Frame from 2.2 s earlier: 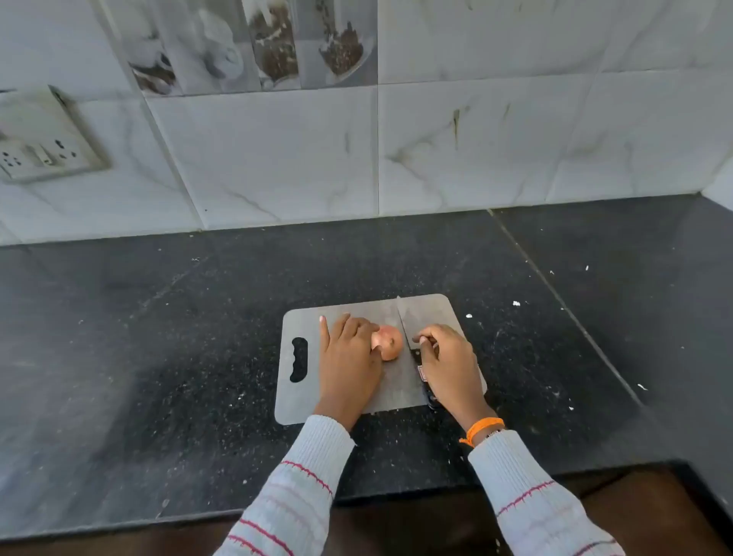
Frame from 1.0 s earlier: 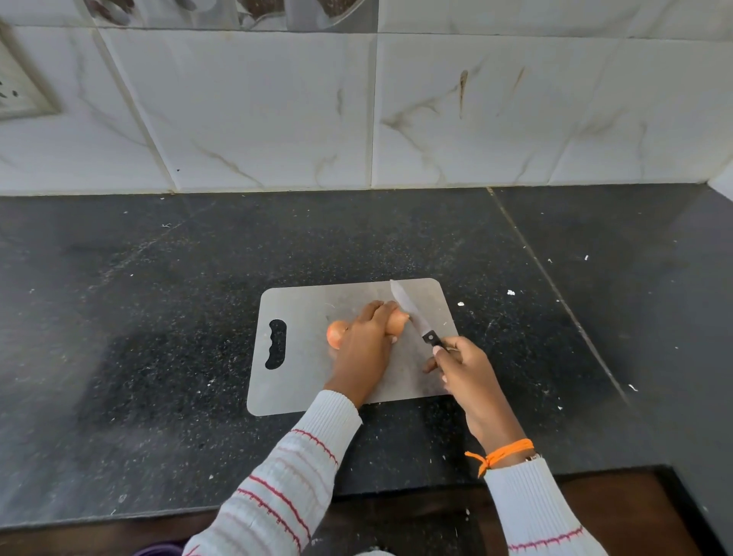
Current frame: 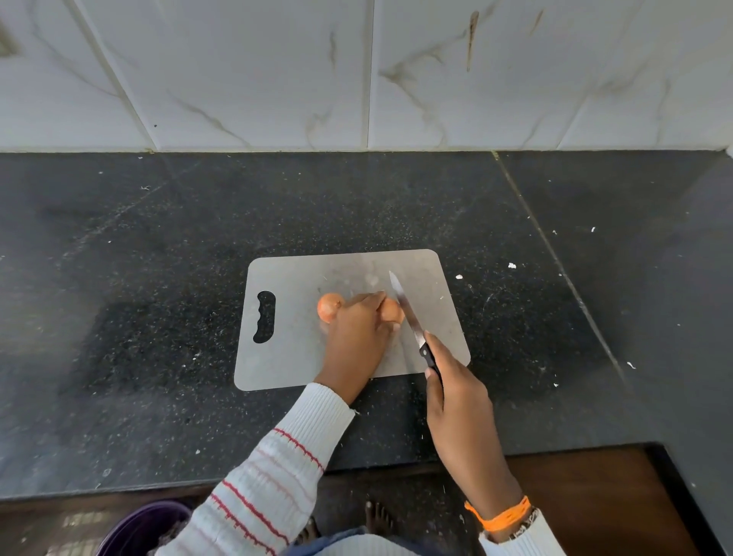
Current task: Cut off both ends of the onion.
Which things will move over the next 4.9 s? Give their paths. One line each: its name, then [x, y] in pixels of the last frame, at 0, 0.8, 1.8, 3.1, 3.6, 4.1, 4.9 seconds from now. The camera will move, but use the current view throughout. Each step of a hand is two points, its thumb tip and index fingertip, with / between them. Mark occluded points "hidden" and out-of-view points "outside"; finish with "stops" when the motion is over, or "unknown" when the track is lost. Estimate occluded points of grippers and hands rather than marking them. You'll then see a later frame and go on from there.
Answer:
black-handled knife: [420, 338] [407, 336] [419, 341] [413, 314] [427, 315] [422, 338] [411, 321]
left hand: [391, 317]/[384, 289] [385, 318]/[382, 291] [398, 323]/[384, 297] [381, 323]/[388, 294] [389, 322]/[389, 289] [387, 317]/[390, 292] [380, 328]/[391, 309]
right hand: [425, 371]/[424, 327] [408, 376]/[414, 322] [423, 382]/[423, 335] [415, 335]/[418, 302] [431, 341]/[434, 304] [429, 372]/[426, 326] [421, 345]/[414, 304]

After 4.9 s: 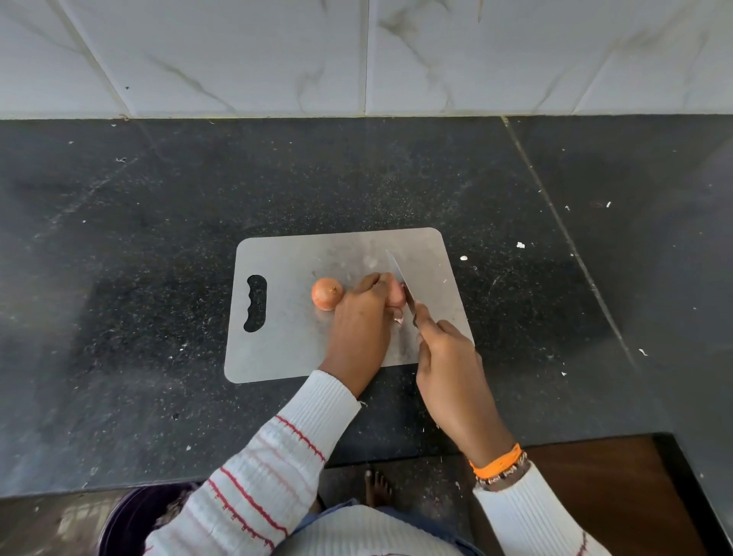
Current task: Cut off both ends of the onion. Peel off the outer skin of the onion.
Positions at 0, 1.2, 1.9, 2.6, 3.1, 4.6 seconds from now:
red onion: [392, 292] [388, 292] [398, 292] [380, 284] [383, 292] [375, 297]
black-handled knife: [412, 310] [405, 333] [427, 307] [413, 345] [435, 357] [386, 339]
left hand: [379, 316]/[390, 295] [376, 299]/[382, 273] [399, 283]/[395, 281] [376, 270]/[386, 284] [381, 294]/[385, 275] [374, 291]/[386, 298]
right hand: [423, 336]/[416, 291] [414, 354]/[412, 301] [431, 325]/[440, 282] [412, 349]/[423, 296] [440, 338]/[429, 291] [390, 314]/[383, 304]

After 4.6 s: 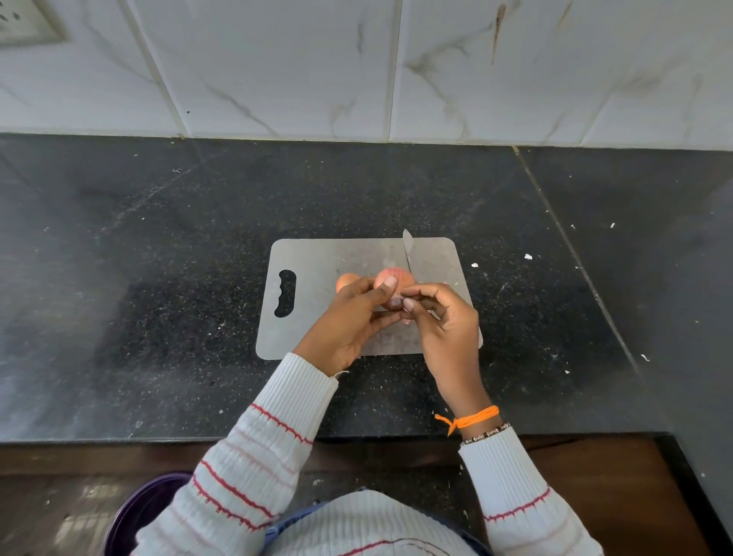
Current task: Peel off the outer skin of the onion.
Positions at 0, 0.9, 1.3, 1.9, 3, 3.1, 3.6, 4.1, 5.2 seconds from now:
red onion: [394, 285] [397, 288] [398, 285] [392, 277] [392, 280] [389, 277] [371, 274] [368, 272] [406, 294]
left hand: [393, 279]/[403, 287] [391, 284]/[407, 295] [392, 284]/[408, 290] [386, 275]/[400, 286] [396, 273]/[405, 280] [392, 269]/[403, 276] [377, 268]/[383, 269] [354, 256]/[376, 259] [388, 288]/[388, 282]
right hand: [407, 300]/[401, 289] [421, 305]/[421, 313] [420, 302]/[430, 312] [406, 300]/[412, 292] [412, 288]/[431, 294] [410, 288]/[428, 293] [379, 313]/[397, 314] [405, 289]/[396, 281] [395, 297]/[407, 271]

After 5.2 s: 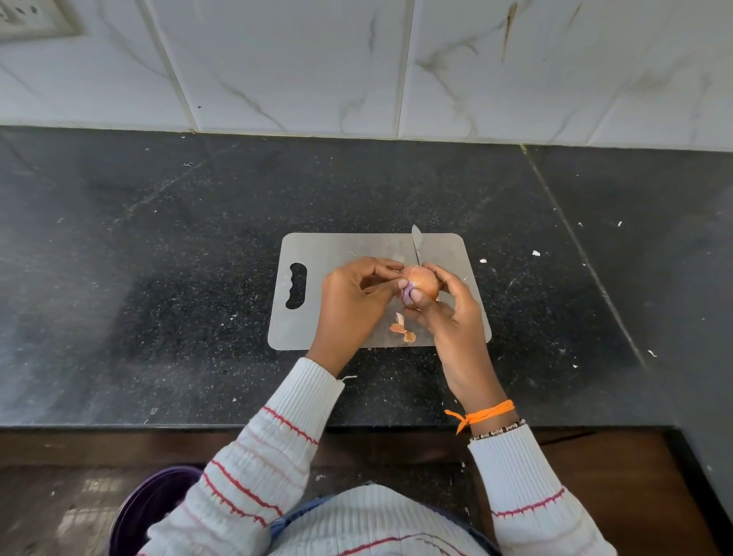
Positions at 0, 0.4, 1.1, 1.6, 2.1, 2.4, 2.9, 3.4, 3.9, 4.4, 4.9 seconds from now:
red onion: [419, 285] [423, 286] [436, 280] [437, 278] [442, 276] [436, 283] [434, 285] [433, 292] [445, 295] [443, 296] [434, 298]
left hand: [401, 280]/[401, 274] [405, 286]/[406, 281] [401, 283]/[406, 283] [426, 277]/[420, 275] [399, 285]/[405, 286] [403, 271]/[411, 259] [418, 282]/[418, 272] [422, 290]/[411, 292] [412, 281]/[422, 284] [427, 282]/[425, 283] [400, 274]/[402, 278]
right hand: [409, 288]/[420, 263] [411, 296]/[426, 266] [440, 286]/[439, 256] [440, 285]/[439, 256] [451, 282]/[440, 257] [448, 285]/[439, 263] [438, 285]/[432, 265] [434, 293]/[428, 271] [455, 302]/[436, 276] [454, 302]/[438, 277] [445, 304]/[434, 277]

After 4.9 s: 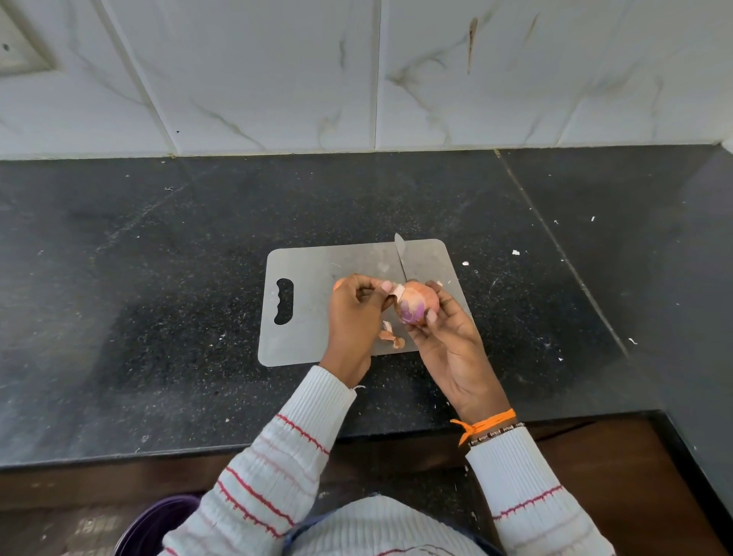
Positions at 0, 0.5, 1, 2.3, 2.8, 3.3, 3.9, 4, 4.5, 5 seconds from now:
red onion: [417, 303] [416, 300] [405, 310] [410, 289] [411, 294] [405, 299] [395, 285] [392, 285] [388, 286] [380, 287]
left hand: [384, 282]/[386, 286] [402, 282]/[401, 275] [394, 286]/[394, 289] [407, 285]/[409, 265] [393, 285]/[397, 270] [384, 285]/[390, 280] [403, 298]/[398, 253] [401, 297]/[391, 255] [403, 297]/[382, 263] [394, 297]/[378, 270]
right hand: [427, 308]/[417, 282] [417, 313]/[414, 277] [395, 318]/[399, 291] [406, 301]/[415, 271] [409, 299]/[407, 274] [404, 297]/[402, 277] [404, 300]/[407, 280] [408, 292]/[409, 277] [412, 285]/[412, 278] [401, 281]/[399, 280]

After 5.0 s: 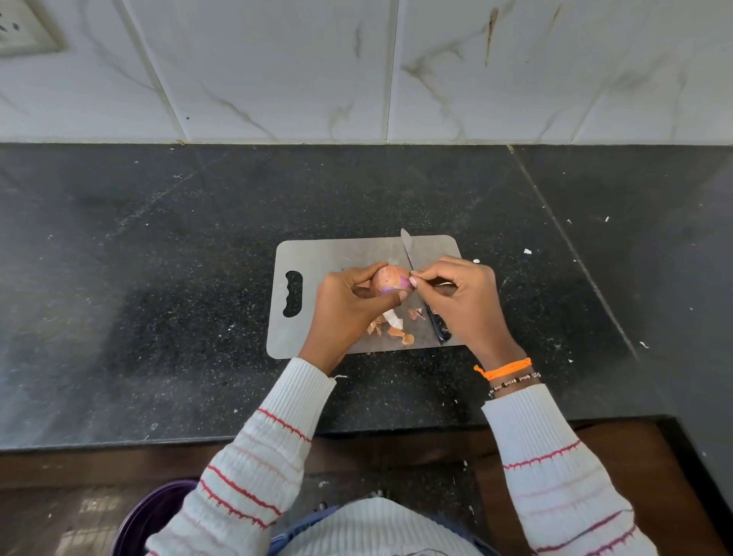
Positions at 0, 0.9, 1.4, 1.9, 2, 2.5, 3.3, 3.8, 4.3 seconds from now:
red onion: [392, 283] [368, 279] [366, 268] [368, 260] [365, 260] [358, 257] [369, 264] [372, 260] [385, 261]
left hand: [406, 294]/[390, 265] [379, 287]/[370, 269] [377, 277]/[359, 255] [382, 265]/[360, 246] [379, 266]/[356, 248] [356, 262]/[357, 250] [376, 269]/[369, 247] [379, 264]/[367, 250] [399, 273]/[376, 249]
right hand: [414, 278]/[412, 277] [396, 275]/[394, 272] [384, 264]/[387, 261] [390, 254]/[389, 254] [385, 254]/[385, 253] [401, 256]/[394, 251] [385, 254]/[383, 250] [383, 247]/[386, 246] [409, 258]/[410, 259]

